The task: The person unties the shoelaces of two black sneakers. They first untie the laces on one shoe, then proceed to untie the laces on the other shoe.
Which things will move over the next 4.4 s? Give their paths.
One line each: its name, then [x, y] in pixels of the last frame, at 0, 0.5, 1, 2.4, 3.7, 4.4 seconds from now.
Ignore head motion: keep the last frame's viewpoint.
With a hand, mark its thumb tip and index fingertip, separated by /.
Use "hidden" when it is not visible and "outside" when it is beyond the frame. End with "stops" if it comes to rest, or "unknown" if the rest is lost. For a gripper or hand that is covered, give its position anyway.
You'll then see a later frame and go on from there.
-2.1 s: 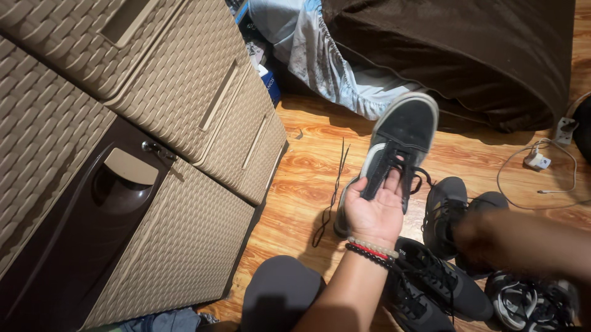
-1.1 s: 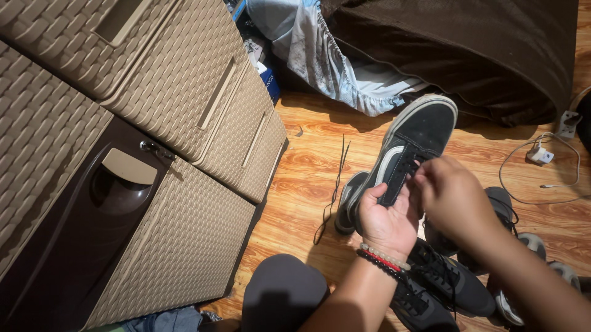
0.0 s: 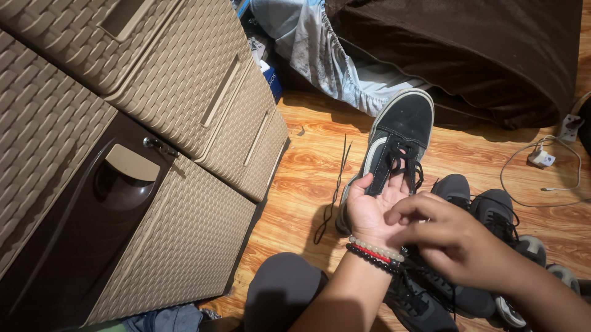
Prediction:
black sneaker with white stripe: [395, 150] [425, 148] [401, 150] [432, 154] [409, 152] [414, 160]
black shoelace: [406, 164] [426, 168] [416, 172] [423, 184] [426, 180] [417, 173]
left hand: [368, 172]/[390, 155] [391, 183]/[413, 170] [372, 183]/[403, 165] [388, 189]/[409, 176] [354, 173]/[374, 160] [372, 180]/[392, 165]
right hand: [427, 247]/[399, 246] [424, 188]/[433, 182] [405, 224]/[388, 213] [433, 186]/[442, 177] [500, 215]/[497, 239] [422, 189]/[428, 179]

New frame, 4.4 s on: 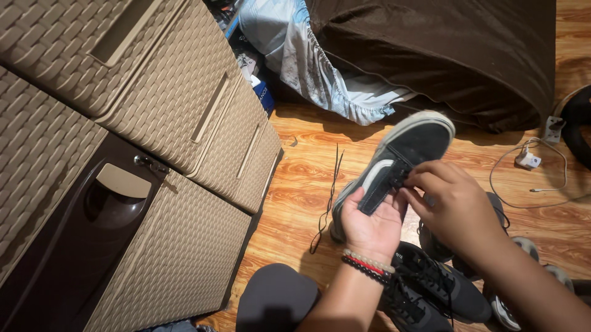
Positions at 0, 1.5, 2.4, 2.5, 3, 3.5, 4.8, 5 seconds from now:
black sneaker with white stripe: [399, 166] [383, 163] [400, 167] [393, 167] [365, 178] [364, 185] [418, 191] [413, 193]
black shoelace: [401, 180] [398, 182] [404, 194] [399, 188] [364, 240] [376, 250] [402, 222] [401, 222]
left hand: [359, 187]/[378, 172] [349, 185]/[367, 169] [359, 187]/[382, 179] [357, 189]/[382, 181] [344, 208]/[355, 190] [353, 211]/[362, 195] [398, 243]/[395, 229] [394, 239]/[390, 225]
right hand: [406, 195]/[410, 185] [422, 195]/[420, 181] [411, 210]/[405, 207] [401, 206]/[390, 212] [370, 307]/[357, 289] [352, 215]/[341, 201] [450, 167]/[453, 160] [442, 171]/[444, 165]

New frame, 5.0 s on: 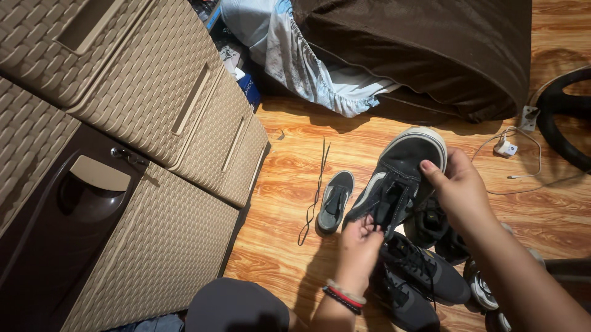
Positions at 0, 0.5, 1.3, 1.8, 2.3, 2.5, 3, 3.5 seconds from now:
black sneaker with white stripe: [397, 184] [380, 190] [382, 186] [376, 190] [379, 197] [377, 197] [374, 193] [372, 198]
left hand: [379, 230]/[375, 217] [343, 210]/[370, 192] [359, 216]/[377, 192] [358, 214]/[370, 193] [344, 207]/[375, 196] [348, 212]/[369, 197] [332, 206]/[362, 192] [347, 212]/[365, 192]
right hand: [424, 162]/[426, 156] [404, 171]/[404, 154] [390, 202]/[393, 195] [386, 200]/[385, 189] [403, 215]/[402, 211] [407, 204]/[399, 195] [409, 209]/[409, 217] [405, 205]/[397, 199]

